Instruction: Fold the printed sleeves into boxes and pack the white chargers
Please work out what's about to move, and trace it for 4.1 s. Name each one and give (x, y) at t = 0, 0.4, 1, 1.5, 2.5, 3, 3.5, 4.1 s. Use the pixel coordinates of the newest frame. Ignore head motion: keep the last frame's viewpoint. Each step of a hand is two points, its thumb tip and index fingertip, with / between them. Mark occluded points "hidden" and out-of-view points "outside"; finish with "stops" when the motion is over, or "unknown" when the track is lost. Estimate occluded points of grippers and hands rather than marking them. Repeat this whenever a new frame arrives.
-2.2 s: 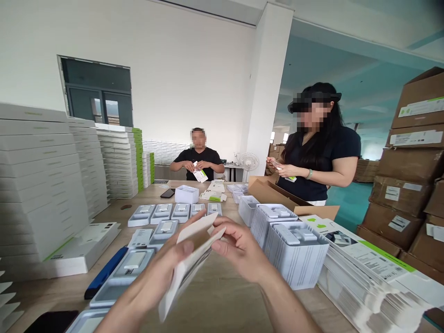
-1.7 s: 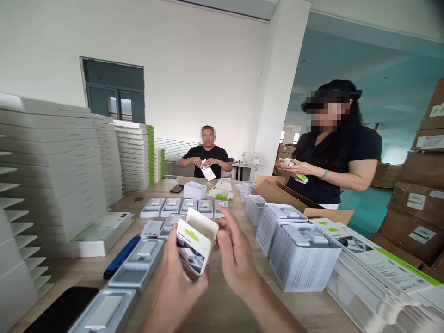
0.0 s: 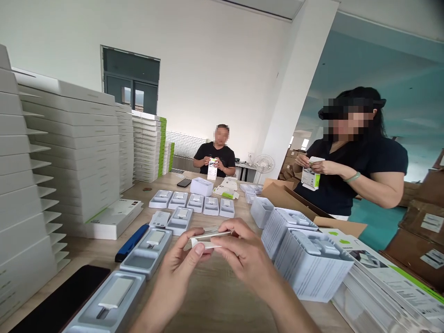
white and green printed box sleeve: (210, 241) (211, 242) (212, 242) (209, 237) (220, 283) (217, 282) (215, 281) (214, 283)
small white instruction leaflet: (160, 219) (160, 219) (160, 219) (160, 219) (160, 219) (156, 220) (156, 221) (221, 215)
left hand: (200, 240)/(203, 231) (198, 239)/(203, 233) (196, 240)/(199, 236) (197, 238)/(194, 227) (216, 269)/(224, 260) unknown
right hand: (221, 246)/(210, 248) (228, 239)/(217, 229) (225, 242)/(217, 233) (227, 243)/(220, 214) (237, 216)/(238, 221) (156, 224)/(157, 219) (160, 217)/(160, 219) (218, 201)/(221, 207)

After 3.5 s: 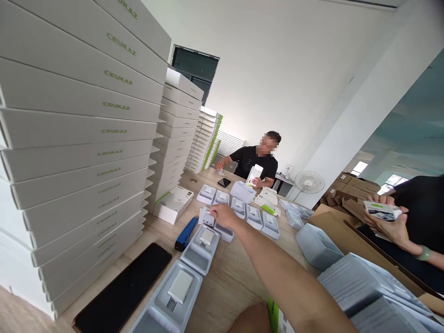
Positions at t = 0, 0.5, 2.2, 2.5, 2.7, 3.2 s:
white and green printed box sleeve: (280, 320) outside hidden hidden hidden (295, 325)
small white instruction leaflet: (207, 217) (297, 244) hidden hidden hidden hidden
left hand: (287, 324)/(287, 313) (296, 326)/(300, 308) unknown
right hand: (210, 214)/(210, 216) (297, 226)/(292, 231) (295, 289)/(282, 280) unknown

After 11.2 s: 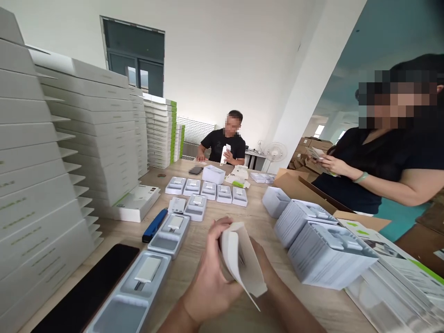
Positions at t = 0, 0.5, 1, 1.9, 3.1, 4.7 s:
white and green printed box sleeve: (241, 262) (224, 246) (234, 271) (248, 259) (224, 238) (232, 303)
small white instruction leaflet: hidden (220, 244) (232, 257) hidden hidden hidden
plastic tray with white charger: (196, 207) (223, 220) (256, 236) (298, 250) (353, 286) hidden
left hand: (247, 276)/(228, 223) (238, 261)/(211, 212) (253, 294)/(234, 222) (244, 283)/(256, 234) (215, 263)/(222, 223) (238, 254)/(235, 249)

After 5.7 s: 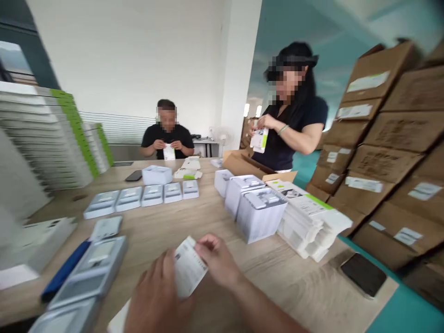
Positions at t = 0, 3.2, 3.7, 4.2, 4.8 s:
white and green printed box sleeve: (305, 203) (294, 195) (294, 194) (142, 263) (133, 297)
right hand: (191, 248)/(197, 253) (312, 213)/(311, 218) (311, 207)/(313, 214) (160, 305)/(169, 303) (149, 239)/(151, 238)

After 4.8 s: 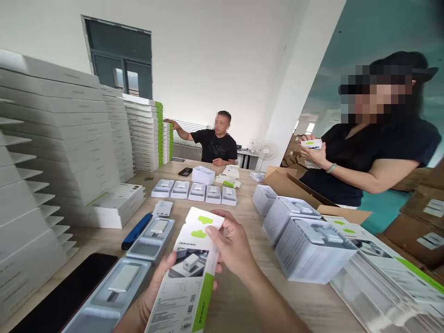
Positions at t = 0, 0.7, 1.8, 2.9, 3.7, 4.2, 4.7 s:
white and green printed box sleeve: (187, 273) (215, 225) (218, 219) (230, 211) (217, 230) (223, 240) (234, 204)
left hand: (179, 248)/(215, 251) (230, 221)/(236, 213) (220, 226)/(220, 193) unknown
right hand: (208, 228)/(206, 228) (218, 226)/(220, 235) (226, 229)/(209, 229) (244, 203)/(238, 202) (255, 207)/(243, 199) (255, 214)/(251, 214) (247, 208)/(236, 205)

